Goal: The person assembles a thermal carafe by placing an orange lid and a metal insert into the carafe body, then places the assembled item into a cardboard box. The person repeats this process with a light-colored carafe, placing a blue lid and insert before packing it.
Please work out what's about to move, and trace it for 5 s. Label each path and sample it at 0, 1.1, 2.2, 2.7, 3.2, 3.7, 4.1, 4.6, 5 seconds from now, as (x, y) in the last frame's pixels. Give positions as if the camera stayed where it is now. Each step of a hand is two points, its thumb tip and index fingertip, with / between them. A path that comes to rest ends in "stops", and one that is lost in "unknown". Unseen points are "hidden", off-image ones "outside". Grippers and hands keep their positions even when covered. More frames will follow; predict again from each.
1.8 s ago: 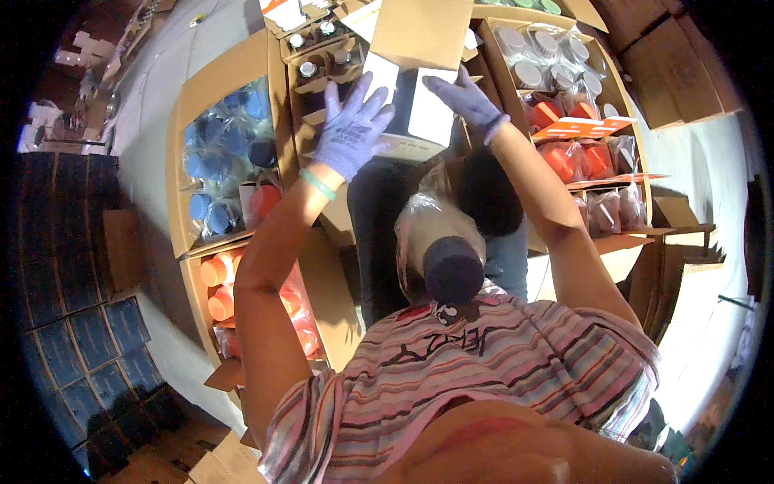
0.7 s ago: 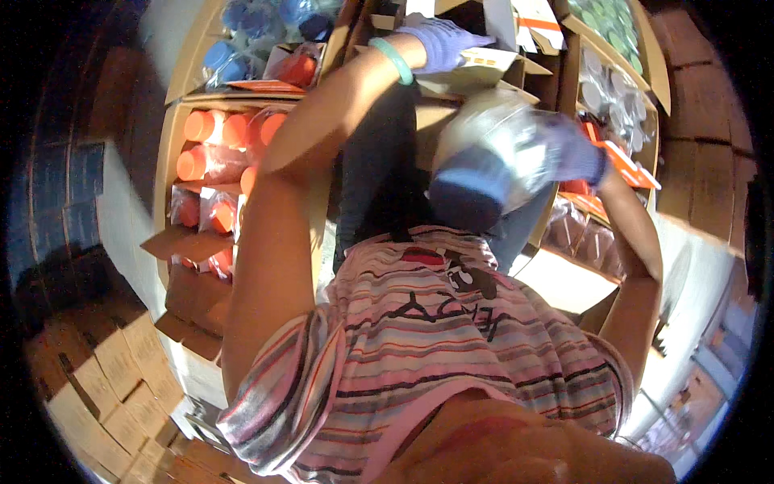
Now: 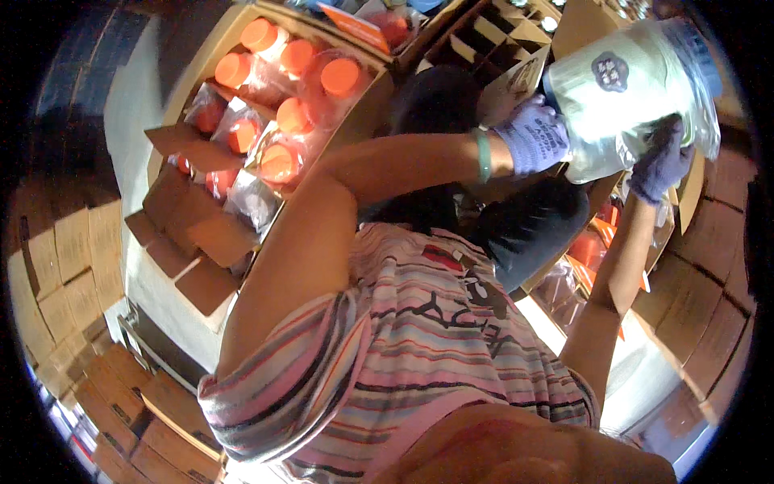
white printed cardboard product box: (522, 82) (548, 115) (555, 115) (554, 118) (553, 119) (557, 121) (553, 119) (551, 116) (547, 111)
bagged light carafe with blue lid: (629, 94) (579, 117) (590, 116) (590, 118) (585, 120) (588, 124) (585, 120) (584, 116) (580, 112)
bagged peach carafe with orange lid: (298, 114) (298, 114) (306, 120) (272, 98) (287, 101) (268, 94) (232, 83) (262, 78) (256, 74)
left hand: (554, 146)/(550, 138) (352, 60)/(347, 49) (292, 78)/(295, 78) (229, 80)/(226, 82) (249, 85)/(243, 90) (209, 89)/(204, 88) (176, 101)/(168, 101) (205, 66)/(207, 70) (179, 36)/(176, 45)
right hand: (677, 120)/(671, 118) (593, 168)/(610, 152) (606, 166)/(617, 155) (606, 170)/(614, 157) (596, 177)/(613, 163) (600, 176)/(616, 166) (605, 171)/(614, 161) (599, 169)/(611, 155) (602, 160)/(613, 151)

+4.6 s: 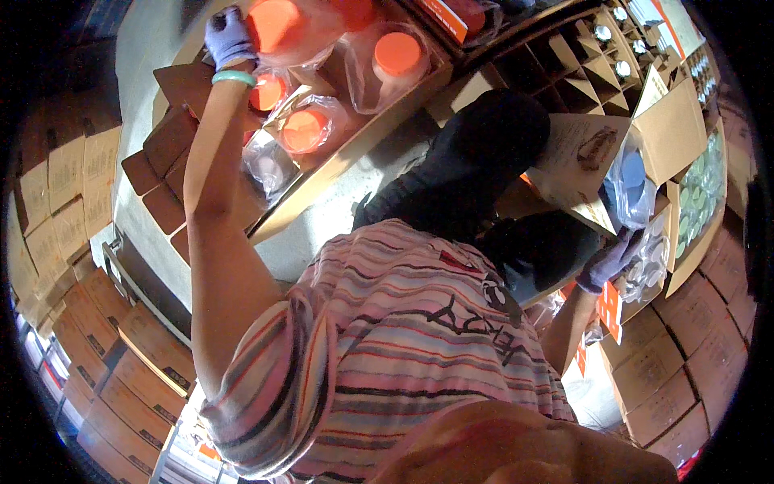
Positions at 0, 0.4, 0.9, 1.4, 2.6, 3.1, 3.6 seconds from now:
bagged peach carafe with orange lid: (298, 30) (292, 26) (324, 67) (279, 27) (272, 43) (294, 58) (299, 59)
left hand: (232, 7)/(234, 11) outside (338, 62)/(340, 24) outside (210, 47)/(207, 44) (262, 50)/(264, 38) (318, 149)/(315, 110)
right hand: (620, 233)/(636, 224) (627, 228)/(639, 220) (626, 229)/(640, 220) (615, 230)/(636, 220) (611, 219)/(638, 214) (618, 222)/(638, 211) (604, 229)/(614, 213)

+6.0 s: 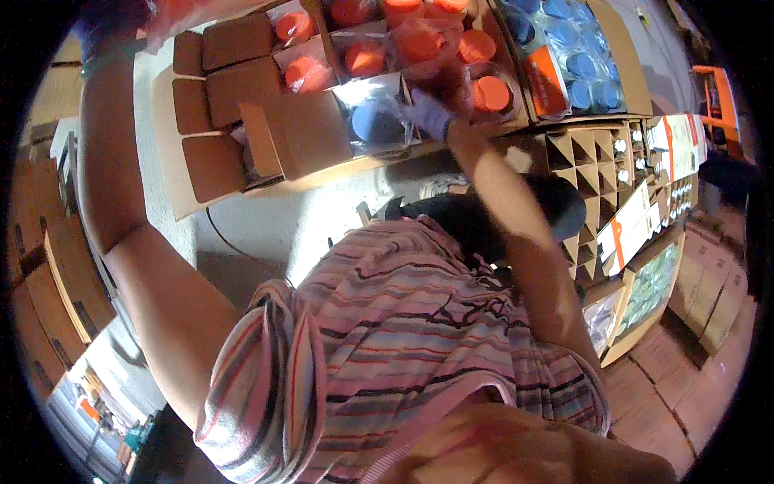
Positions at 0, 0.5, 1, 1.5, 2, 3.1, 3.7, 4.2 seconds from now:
peach carafe with orange lid and handle: hidden outside (587, 203) (568, 236) (541, 256) (584, 186) (548, 243) (528, 234)
clear plastic bag: hidden outside (607, 209) (565, 262) (568, 276) (579, 252) hidden hidden
orange screw-on carafe base: hidden hidden hidden hidden hidden (608, 245) (577, 315) (569, 311)
right hand: (387, 104)/(393, 96) (453, 98)/(493, 51) (588, 261)/(598, 247) (570, 281)/(584, 265) (554, 280)/(565, 269) (551, 277)/(559, 272) (574, 324)/(587, 296) (548, 312)/(594, 306)

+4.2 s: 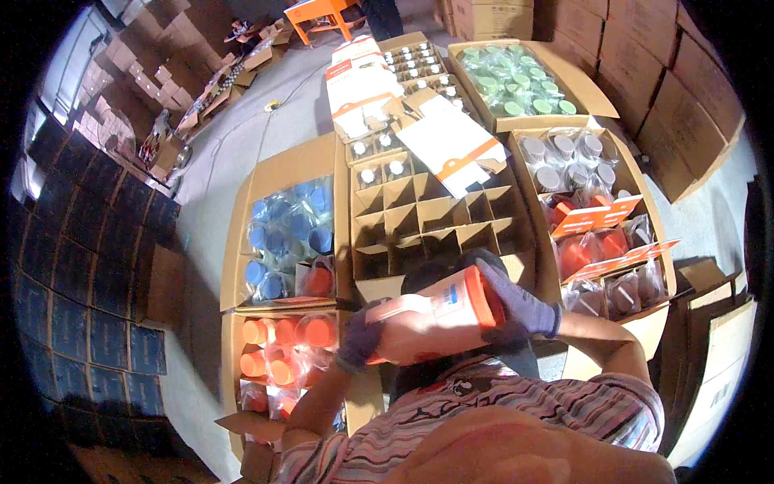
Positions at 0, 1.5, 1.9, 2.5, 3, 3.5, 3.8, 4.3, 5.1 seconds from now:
peach carafe with orange lid and handle: (426, 322) (461, 331) (472, 347) (472, 347) (472, 347) (472, 347) (472, 347) (472, 347) (469, 355)
orange screw-on carafe base: (484, 299) (487, 220) (450, 255) (439, 276) (436, 264) (440, 261) (444, 267) (456, 288) (456, 288)
shiny silver carafe insert: (368, 178) (368, 178) (368, 178) (368, 178) (362, 178) (369, 183) (350, 177) (416, 256) (545, 328)
left hand: (387, 317)/(388, 303) (418, 344)/(421, 309) (410, 277)/(432, 251) (383, 226)/(384, 226) (372, 184)/(371, 168) (372, 190)/(357, 180) (315, 199)/(313, 201) (372, 293)/(375, 274) (405, 388)/(405, 338)
right hand: (484, 325)/(480, 263) (533, 213)/(487, 191) (466, 278)/(440, 214) (449, 298)/(425, 272) (449, 281)/(428, 257) (450, 278)/(429, 251) (450, 278)/(433, 250) (471, 293)/(465, 217) (560, 334)/(561, 304)

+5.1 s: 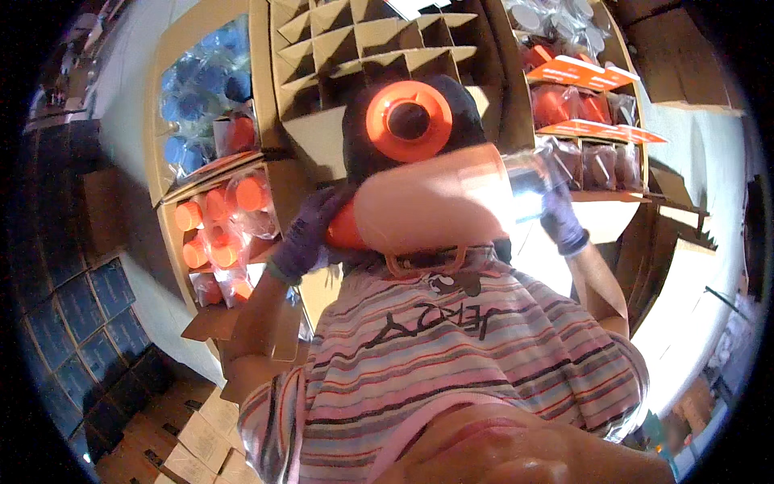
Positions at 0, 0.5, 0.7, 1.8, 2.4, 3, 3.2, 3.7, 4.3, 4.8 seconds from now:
peach carafe with orange lid and handle: (426, 203) (432, 198) (435, 205) (425, 209) (322, 198) (364, 183) (365, 185) (358, 161) (361, 154) (383, 148)
orange screw-on carafe base: (409, 121) (409, 121) (409, 121) (409, 121) (394, 124) (404, 141) (415, 149) (435, 132) (436, 116) (473, 119)
shiny silver carafe insert: (525, 184) hidden hidden hidden (333, 179) hidden hidden hidden hidden hidden
left hand: (355, 250)/(346, 188) (362, 237)/(336, 184) (364, 237)/(339, 186) (347, 236)/(332, 204) (271, 235)/(288, 216) (280, 218)/(298, 197) (280, 217)/(299, 197) (258, 214)/(271, 185) (259, 188)/(277, 169) (263, 182)/(279, 159)
right hand: (537, 193)/(536, 157) (499, 200)/(497, 166) (504, 209)/(503, 174) (490, 217)/(484, 185) (412, 123)/(368, 104) (448, 198)/(373, 66) (453, 202)/(382, 86) (463, 195)/(415, 65) (493, 56)/(451, 31) (485, 83)/(457, 29)

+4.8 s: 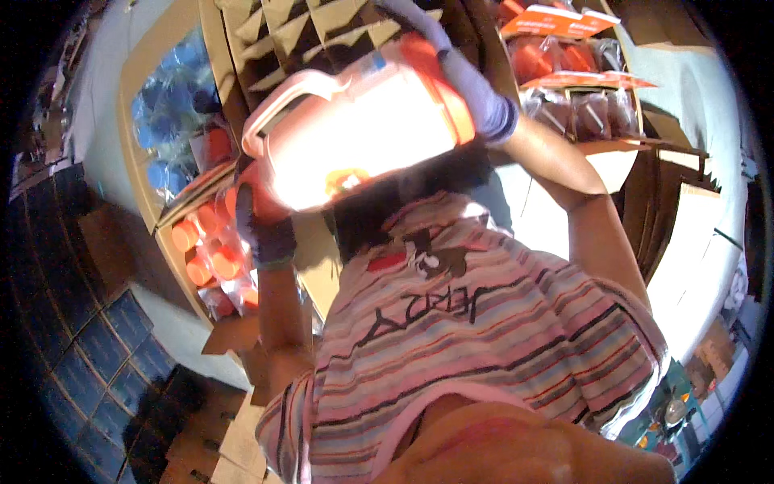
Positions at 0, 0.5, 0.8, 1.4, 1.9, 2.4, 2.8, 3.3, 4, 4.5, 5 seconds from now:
peach carafe with orange lid and handle: (357, 133) (337, 128) (342, 129) (361, 131) (361, 126) (344, 115) (329, 116) (339, 124) (305, 106) (318, 149) (301, 128)
orange screw-on carafe base: (440, 88) (438, 80) (442, 81) (447, 88) (445, 84) (455, 70) (453, 70) (463, 73) (376, 40) (389, 104) (392, 79)
left hand: (242, 193)/(255, 165) (221, 197)/(224, 176) (217, 204)/(218, 175) (256, 181)/(248, 154) (257, 183)/(262, 150) (206, 206)/(197, 159) (207, 205)/(190, 183) (205, 209)/(171, 178) (267, 177)/(222, 150) (303, 188)/(297, 162) (246, 168)/(264, 135)
right hand: (447, 47)/outside (437, 123)/(418, 24) (446, 110)/(420, 8) (461, 10)/outside (424, 37)/outside (453, 40)/(408, 13) (459, 46)/(409, 17) (453, 30)/(403, 27) (438, 68)/(408, 44) (425, 100)/(393, 103) (408, 92)/(401, 58)

